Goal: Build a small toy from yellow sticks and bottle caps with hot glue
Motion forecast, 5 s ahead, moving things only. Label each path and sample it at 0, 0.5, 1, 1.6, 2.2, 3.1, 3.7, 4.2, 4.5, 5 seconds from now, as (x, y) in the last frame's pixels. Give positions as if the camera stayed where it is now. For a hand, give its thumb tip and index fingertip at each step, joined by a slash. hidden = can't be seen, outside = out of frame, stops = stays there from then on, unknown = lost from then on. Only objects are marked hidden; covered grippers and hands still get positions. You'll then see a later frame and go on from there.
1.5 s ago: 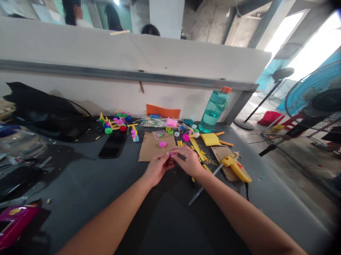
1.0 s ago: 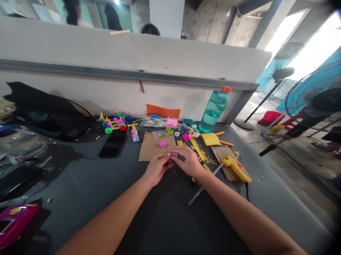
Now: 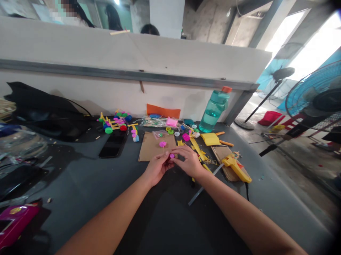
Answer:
small pink clay ball: (172, 156) (172, 155) (173, 156) (172, 157) (172, 156) (173, 155) (164, 166) (159, 162) stops
left hand: (170, 153)/(172, 156) (171, 154)/(172, 156) (172, 154)/(173, 157) (171, 154)/(172, 157) (171, 153)/(172, 157) (170, 153)/(172, 155) (157, 149)/(169, 152) (151, 147)/(167, 145) stops
right hand: (172, 159)/(170, 154) (172, 159)/(170, 154) (171, 159)/(171, 155) (171, 161)/(171, 155) (171, 160)/(171, 154) (172, 157)/(172, 154) (165, 168)/(163, 163) (164, 177)/(158, 159) stops

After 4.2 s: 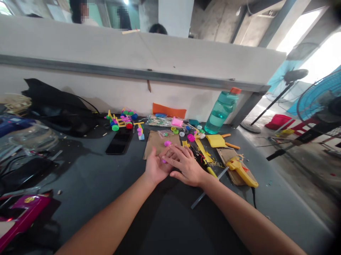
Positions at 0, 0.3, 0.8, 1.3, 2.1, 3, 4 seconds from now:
right hand: (169, 176)/(163, 158) (169, 177)/(163, 161) (169, 179)/(163, 158) (168, 179)/(165, 157) (168, 180)/(162, 161) (171, 165)/(168, 159) (174, 164)/(168, 158)

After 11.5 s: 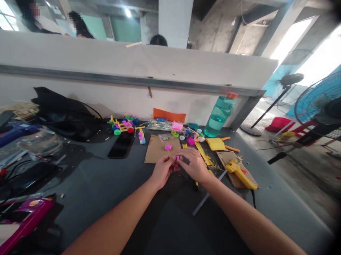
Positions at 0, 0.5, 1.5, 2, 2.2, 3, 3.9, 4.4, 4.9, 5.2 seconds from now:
yellow hot glue gun: (239, 174) (239, 174) (239, 174) (239, 174) (239, 174) hidden (241, 168) (222, 159) (209, 174) (209, 174)
left hand: (177, 157)/(177, 160) (176, 157)/(176, 160) (177, 157)/(178, 161) (176, 156)/(177, 160) (177, 157)/(177, 161) (173, 153)/(174, 154) (176, 157)/(175, 154) (177, 158)/(177, 155) (181, 161)/(181, 158) (182, 162)/(181, 158)
right hand: (179, 159)/(176, 156) (178, 160)/(176, 156) (177, 161)/(177, 158) (177, 162)/(176, 157) (178, 161)/(176, 157) (225, 137)/(226, 124) (241, 173)/(246, 170) (218, 169)/(211, 167) (206, 180)/(199, 184) (205, 180)/(200, 186)

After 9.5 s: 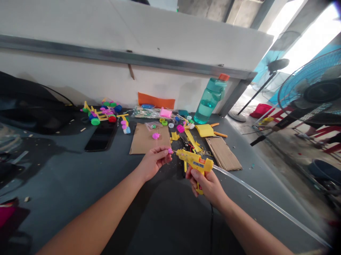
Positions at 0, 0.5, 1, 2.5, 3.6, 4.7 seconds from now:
small pink clay ball: (170, 151) (169, 150) (164, 146) (134, 149) (112, 141) (137, 160)
yellow hot glue gun: (197, 162) (197, 162) (199, 160) (223, 160) stops
yellow stick toy scooter with bottle cap wheels: (125, 124) (125, 124) (125, 124) (125, 124) (130, 123) (150, 164)
left hand: (169, 152)/(169, 149) (168, 151)/(169, 148) (162, 146)/(163, 145) (133, 149)/(133, 148) (111, 142)/(110, 140) (136, 163)/(136, 156)
right hand: (191, 170)/(189, 176) (190, 170)/(188, 176) (193, 167)/(190, 170) (212, 146)/(219, 139) (134, 131)/(138, 128) (156, 173)/(156, 157)

